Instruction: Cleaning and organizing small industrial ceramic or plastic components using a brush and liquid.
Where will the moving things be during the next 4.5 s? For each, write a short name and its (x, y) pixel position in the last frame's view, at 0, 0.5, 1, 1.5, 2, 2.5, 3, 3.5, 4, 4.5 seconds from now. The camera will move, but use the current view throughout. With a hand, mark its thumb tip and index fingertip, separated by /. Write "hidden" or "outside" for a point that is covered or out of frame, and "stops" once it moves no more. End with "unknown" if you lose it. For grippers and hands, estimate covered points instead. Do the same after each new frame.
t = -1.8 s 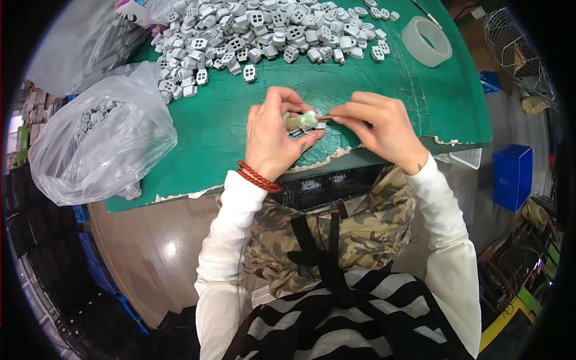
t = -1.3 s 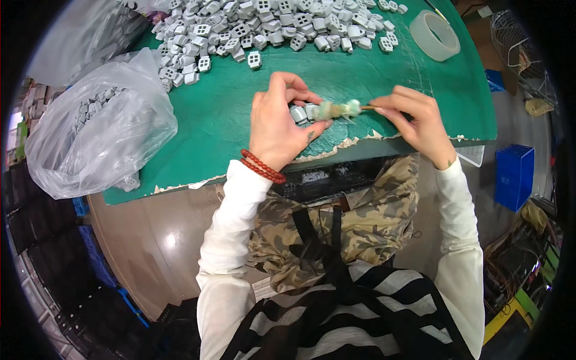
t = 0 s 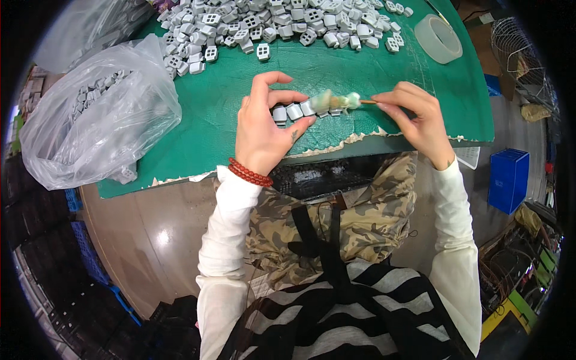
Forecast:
wooden stick brush with cloth swab: (342, 103) (356, 97) (335, 105) (317, 87) (307, 117) (317, 105) (302, 93) (300, 100) (312, 90) (317, 107)
small gray ceramic block: (280, 115) (266, 124) (276, 117) (279, 117) (273, 119) (277, 120) (278, 120) (272, 122) (273, 121) (292, 159)
small gray ceramic block: (294, 112) (281, 122) (291, 114) (292, 115) (290, 116) (289, 119) (289, 119) (289, 119) (289, 119) (310, 152)
small gray ceramic block: (308, 108) (305, 112) (305, 112) (305, 112) (305, 112) (305, 112) (305, 112) (305, 112) (305, 112) (319, 140)
small gray ceramic block: (323, 112) (323, 112) (323, 112) (323, 112) (323, 112) (323, 112) (323, 112) (323, 112) (323, 112) (337, 141)
small gray ceramic block: (336, 111) (336, 111) (336, 111) (336, 111) (336, 111) (336, 111) (336, 111) (336, 111) (336, 111) (348, 139)
left hand: (308, 117)/(286, 80) (285, 138)/(256, 87) (292, 125)/(275, 83) (296, 124)/(263, 81) (291, 129)/(262, 86) (284, 135)/(247, 72) (281, 127)/(248, 79) (275, 133)/(243, 86) (279, 131)/(248, 84) (310, 175)/(315, 129)
right hand: (382, 105)/(379, 98) (391, 105)/(387, 99) (376, 108)/(374, 100) (363, 93)/(358, 88) (351, 114)/(349, 109) (361, 105)/(357, 99) (348, 95)/(344, 91) (346, 102)/(346, 97) (355, 103)/(354, 98) (351, 129)/(346, 130)

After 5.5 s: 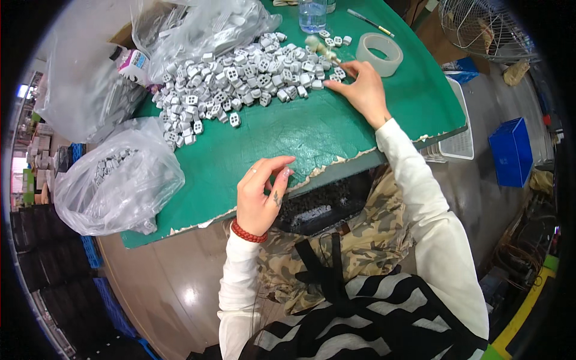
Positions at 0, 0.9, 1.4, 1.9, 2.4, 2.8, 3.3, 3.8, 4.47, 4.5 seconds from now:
wooden stick brush with cloth swab: (325, 52) (305, 112) (262, 84) (267, 96) (313, 98) (269, 143) (297, 98) (265, 143) (322, 140) (324, 147)
small gray ceramic block: hidden hidden hidden hidden hidden (251, 117) (249, 122) (243, 183) hidden hidden
small gray ceramic block: hidden hidden hidden (262, 173) (262, 173) (262, 173) (262, 173) (262, 173) (277, 163) (277, 163)
small gray ceramic block: hidden (293, 157) (282, 168) stops
small gray ceramic block: hidden hidden hidden hidden (321, 116) (290, 156) (289, 157) (287, 157) (301, 158) (301, 158)
left hand: (284, 170)/(289, 158) (286, 160)/(285, 145) (283, 175)/(288, 155) (246, 120)/(248, 112) (249, 156)/(253, 144) (259, 185)/(252, 165) (243, 133)/(241, 115) (253, 196)/(246, 170) (300, 173)/(283, 138) (306, 172)/(289, 136)
right hand: (329, 82)/(345, 67) (295, 166)/(289, 147) (283, 97)/(285, 87) (283, 107)/(280, 98) (326, 122)/(324, 107) (291, 159)/(284, 144) (299, 132)/(297, 125) (288, 169)/(281, 143) (347, 145)/(344, 140) (351, 145)/(349, 141)

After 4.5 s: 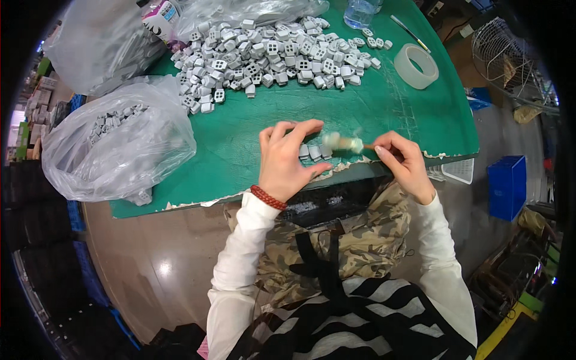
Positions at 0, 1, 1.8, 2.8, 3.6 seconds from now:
wooden stick brush with cloth swab: (349, 144) (314, 147) (340, 151) (303, 150) (324, 150)
small gray ceramic block: hidden hidden (283, 156) (271, 153) (308, 198)
small gray ceramic block: (277, 161) (277, 161) (277, 161) hidden (319, 194)
small gray ceramic block: (303, 151) hidden (306, 151) hidden (327, 184)
small gray ceramic block: (315, 152) (314, 154) hidden (327, 155) (337, 183)
small gray ceramic block: (326, 151) (324, 152) hidden (337, 153) (348, 182)
left hand: (326, 166)/(318, 126) (324, 160)/(303, 121) (291, 171)/(271, 122) (295, 161)/(270, 129) (320, 212)/(324, 178)
right hand: (377, 148)/(375, 144) (343, 146)/(340, 140) (376, 155)/(371, 148) (344, 150)/(334, 142) (353, 173)/(351, 169)

